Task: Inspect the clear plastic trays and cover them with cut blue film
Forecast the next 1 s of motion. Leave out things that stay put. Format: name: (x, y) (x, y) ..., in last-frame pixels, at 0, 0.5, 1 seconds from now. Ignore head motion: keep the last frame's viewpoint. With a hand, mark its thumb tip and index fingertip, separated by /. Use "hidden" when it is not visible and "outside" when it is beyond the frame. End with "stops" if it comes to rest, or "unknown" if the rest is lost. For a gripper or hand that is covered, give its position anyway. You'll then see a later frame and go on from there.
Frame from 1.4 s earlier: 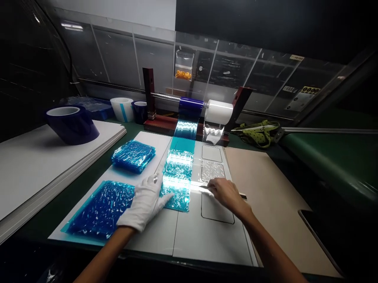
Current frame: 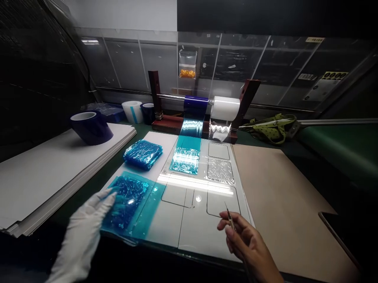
slim metal craft knife: (233, 226) (239, 215) (257, 193)
tray covered in blue film: (133, 206) (124, 197) (124, 197)
left hand: (114, 193)/(116, 190) (104, 182)/(88, 176) (215, 183)/(214, 164)
right hand: (225, 223)/(219, 215) (238, 218)/(233, 214) (254, 190)/(251, 193)

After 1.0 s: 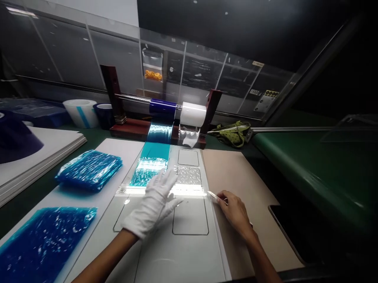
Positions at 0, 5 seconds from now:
slim metal craft knife: (221, 200) (247, 213)

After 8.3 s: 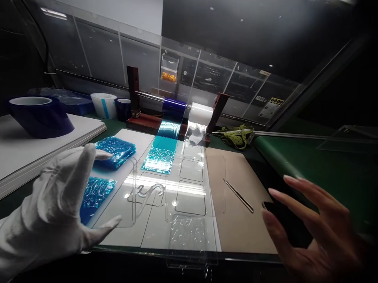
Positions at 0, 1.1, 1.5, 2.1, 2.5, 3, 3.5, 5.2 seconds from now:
clear plastic tray: (115, 193) (220, 188) (197, 223) (181, 212) (168, 239) (188, 193) hidden outside
clear plastic tray: (198, 189) (284, 206) (222, 222) (225, 216) (236, 228) (233, 178) (222, 167) (221, 168)
S-shaped clear plastic sprue: (150, 191) (241, 195) (210, 214) (206, 226) (203, 237) (214, 166) (209, 159) (211, 162)
left hand: (120, 206)/(89, 152) (208, 197)/(220, 153) (185, 258)/(183, 181) (171, 216)/(186, 177) (155, 269)/(185, 195) (188, 209)/(164, 171) unknown
right hand: (266, 208)/(271, 194) (283, 237)/(309, 181) (239, 275)/(246, 191) (245, 232)/(237, 186) (242, 237)/(244, 197) (230, 194)/(245, 163) (226, 173)/(229, 162) unknown

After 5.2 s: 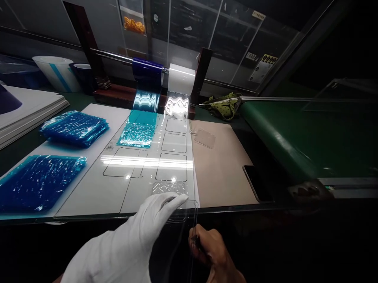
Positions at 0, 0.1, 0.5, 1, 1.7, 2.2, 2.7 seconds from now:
slim metal craft knife: hidden (200, 241) (214, 251) (223, 182) (228, 182) stops
clear plastic tray: (177, 240) (180, 239) (190, 237) (169, 227) (170, 225) (154, 225) (140, 226)
left hand: (166, 269)/(181, 200) outside/(182, 200) (180, 267)/(191, 192) (165, 241)/(147, 184) (166, 230)/(155, 189) unknown

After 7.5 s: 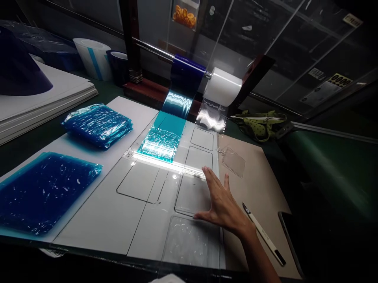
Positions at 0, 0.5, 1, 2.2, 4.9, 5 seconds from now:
slim metal craft knife: (264, 234) (264, 234) (264, 234) (264, 234) (269, 244) outside
clear plastic tray: (234, 162) (235, 156) (268, 214) outside hidden outside
S-shaped clear plastic sprue: (220, 153) (224, 150) (288, 225) outside hidden hidden
right hand: (195, 214)/(206, 169) (228, 142)/(229, 145) (310, 223)/(294, 216) outside (292, 270)/(269, 250) outside

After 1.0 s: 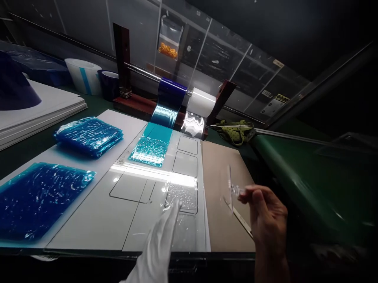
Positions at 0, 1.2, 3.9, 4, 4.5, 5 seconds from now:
slim metal craft knife: (241, 220) (241, 220) (243, 224) (230, 278) outside outside
clear plastic tray: (230, 189) (184, 264) hidden outside outside outside
S-shaped clear plastic sprue: (239, 191) (223, 272) hidden hidden hidden hidden
left hand: (194, 249)/(179, 201) outside/(204, 221) unknown
right hand: (254, 191)/(247, 189) (229, 264)/(215, 263) (252, 232)/(240, 225) outside outside outside

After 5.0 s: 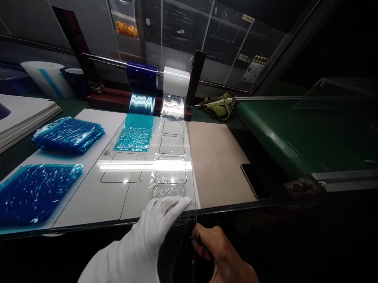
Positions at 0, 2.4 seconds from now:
slim metal craft knife: (197, 241) (225, 176)

